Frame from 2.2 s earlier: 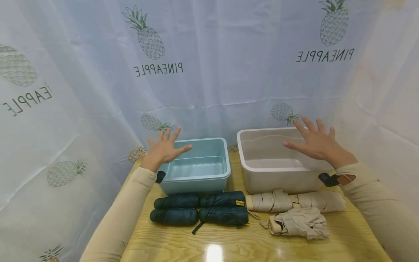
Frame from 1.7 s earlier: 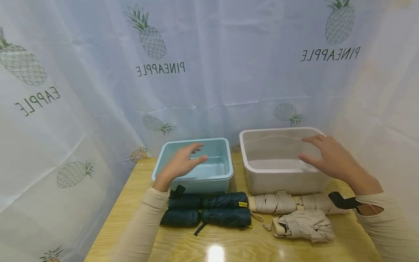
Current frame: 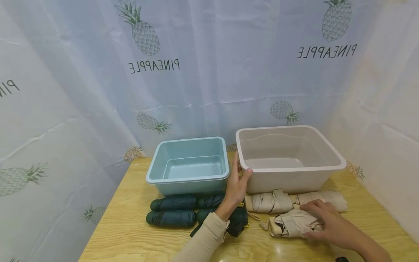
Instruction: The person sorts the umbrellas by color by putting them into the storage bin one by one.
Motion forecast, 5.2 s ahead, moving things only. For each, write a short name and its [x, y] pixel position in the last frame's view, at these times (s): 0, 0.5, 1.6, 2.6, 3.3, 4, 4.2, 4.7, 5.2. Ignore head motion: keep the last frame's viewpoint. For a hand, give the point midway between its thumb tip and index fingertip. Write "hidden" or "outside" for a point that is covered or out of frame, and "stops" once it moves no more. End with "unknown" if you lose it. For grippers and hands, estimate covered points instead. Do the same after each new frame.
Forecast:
loosely wrapped beige folding umbrella: [298, 224] [298, 224] [299, 219] [300, 218] [305, 204] [306, 189] [307, 182] [308, 165] [304, 145]
right hand: [303, 225] [307, 228] [313, 219] [318, 216] [324, 204] [328, 185] [330, 179] [331, 162] [327, 141]

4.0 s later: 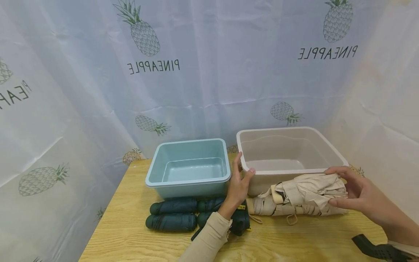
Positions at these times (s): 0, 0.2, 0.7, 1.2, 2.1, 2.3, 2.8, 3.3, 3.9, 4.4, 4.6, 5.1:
loosely wrapped beige folding umbrella: [309, 191] [310, 185] [311, 167] [307, 146] [282, 133] [278, 133] [270, 134] [263, 143] [257, 151] [257, 152] [258, 152] [263, 158]
right hand: [332, 187] [333, 181] [335, 164] [330, 143] [297, 126] [292, 126] [280, 127] [270, 138] [263, 147] [262, 149] [263, 149] [277, 153]

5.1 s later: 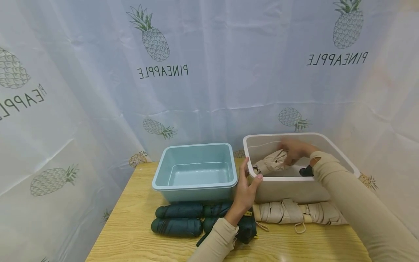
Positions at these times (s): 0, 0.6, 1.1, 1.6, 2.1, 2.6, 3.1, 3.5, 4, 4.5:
beige folding umbrella: [325, 213] [325, 213] [325, 213] [325, 213] [325, 213] [325, 213] [332, 213] [335, 215] [337, 215] [339, 216]
right hand: [285, 159] [288, 146] [335, 144] [369, 174] [349, 199] [348, 208] [347, 212] [349, 213] [353, 213] [354, 211]

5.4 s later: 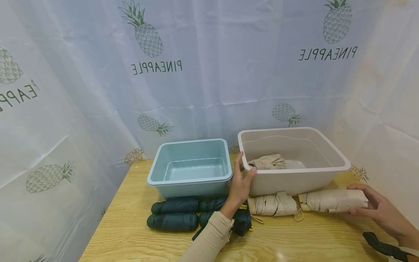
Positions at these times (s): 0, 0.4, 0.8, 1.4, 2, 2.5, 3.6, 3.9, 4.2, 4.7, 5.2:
beige folding umbrella: [333, 201] [334, 199] [332, 196] [328, 194] [331, 189] [334, 179] [313, 154] [310, 144] [302, 138] [290, 130] [278, 135]
right hand: [352, 199] [354, 198] [353, 197] [347, 194] [353, 188] [355, 177] [335, 149] [329, 139] [319, 131] [302, 123] [288, 128]

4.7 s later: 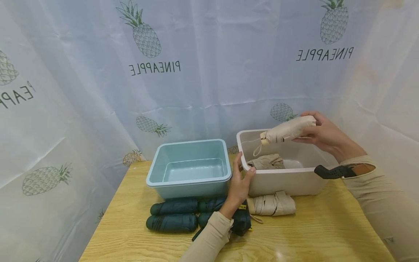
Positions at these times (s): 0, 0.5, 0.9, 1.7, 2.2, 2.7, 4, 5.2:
beige folding umbrella: [289, 130] [277, 135] [270, 138] [258, 145] [260, 151] [264, 155] stops
right hand: [301, 123] [287, 127] [280, 130] [265, 140] [270, 140] [277, 137] [290, 194] [285, 208]

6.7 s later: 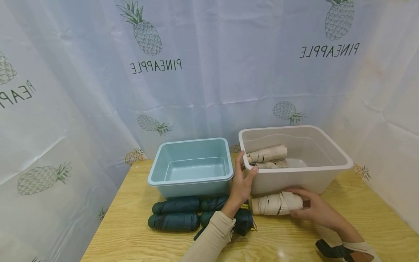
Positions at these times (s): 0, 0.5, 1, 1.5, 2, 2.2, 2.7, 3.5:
beige folding umbrella: [278, 204] [278, 202] [280, 200] [284, 194] [293, 186] [297, 181] [302, 171] [304, 146]
right hand: [290, 205] [291, 201] [295, 199] [302, 194] [313, 187] [317, 181] [324, 170] [326, 146]

